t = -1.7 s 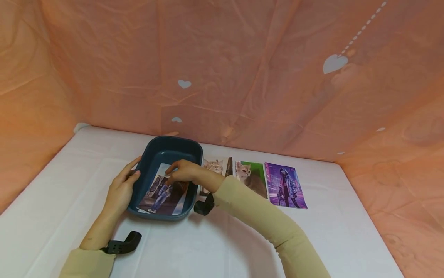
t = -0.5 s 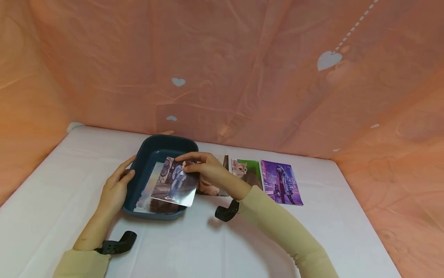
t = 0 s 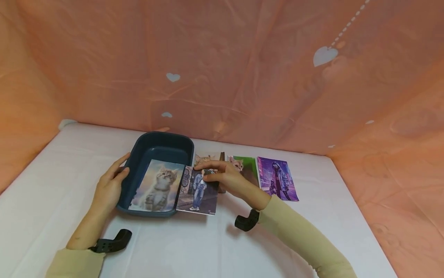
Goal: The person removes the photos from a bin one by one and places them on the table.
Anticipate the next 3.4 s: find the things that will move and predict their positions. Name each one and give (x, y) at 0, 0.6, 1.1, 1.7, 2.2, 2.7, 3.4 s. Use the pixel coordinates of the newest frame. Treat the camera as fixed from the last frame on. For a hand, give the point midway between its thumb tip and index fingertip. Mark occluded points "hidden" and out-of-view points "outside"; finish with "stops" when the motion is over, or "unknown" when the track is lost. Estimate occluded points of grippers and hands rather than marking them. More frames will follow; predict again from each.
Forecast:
photo of a person in blue denim: (198, 190) (207, 207) (206, 213) stops
right hand: (195, 174) (205, 191) (202, 197) (208, 193) (206, 180) (189, 160) (160, 145)

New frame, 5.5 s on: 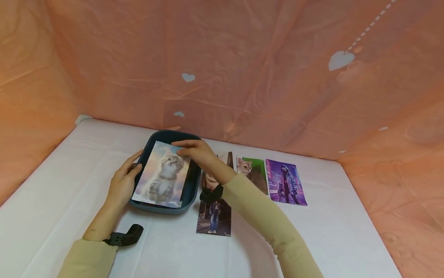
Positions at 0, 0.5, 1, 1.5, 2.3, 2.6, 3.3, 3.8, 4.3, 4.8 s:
pastel photo of a gray kitten: (163, 175) (178, 174) (204, 184) (226, 194) (253, 212) (257, 218) (257, 224) (253, 229) stops
right hand: (172, 148) (187, 147) (207, 156) (228, 167) (250, 184) (254, 191) (251, 197) (257, 189) (252, 175) (230, 169)

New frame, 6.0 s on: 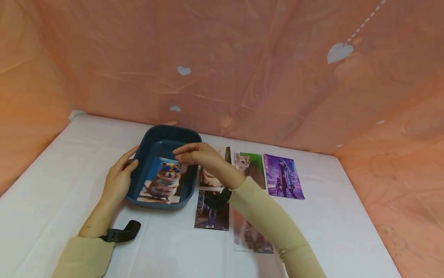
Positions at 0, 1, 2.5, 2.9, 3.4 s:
photo of a hamster in sunglasses: (164, 181) (164, 181) (161, 178) (167, 171) (191, 175)
right hand: (172, 155) (162, 153) (162, 155) (174, 146) (199, 149)

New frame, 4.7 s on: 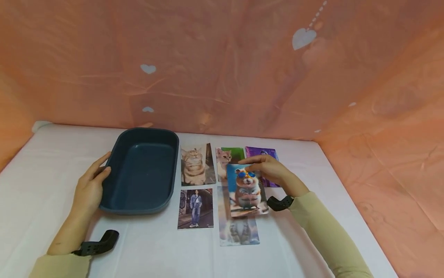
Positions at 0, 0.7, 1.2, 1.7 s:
photo of a hamster in sunglasses: (247, 190) (266, 203) (273, 210) (273, 212)
right hand: (240, 166) (258, 179) (266, 186) (266, 188)

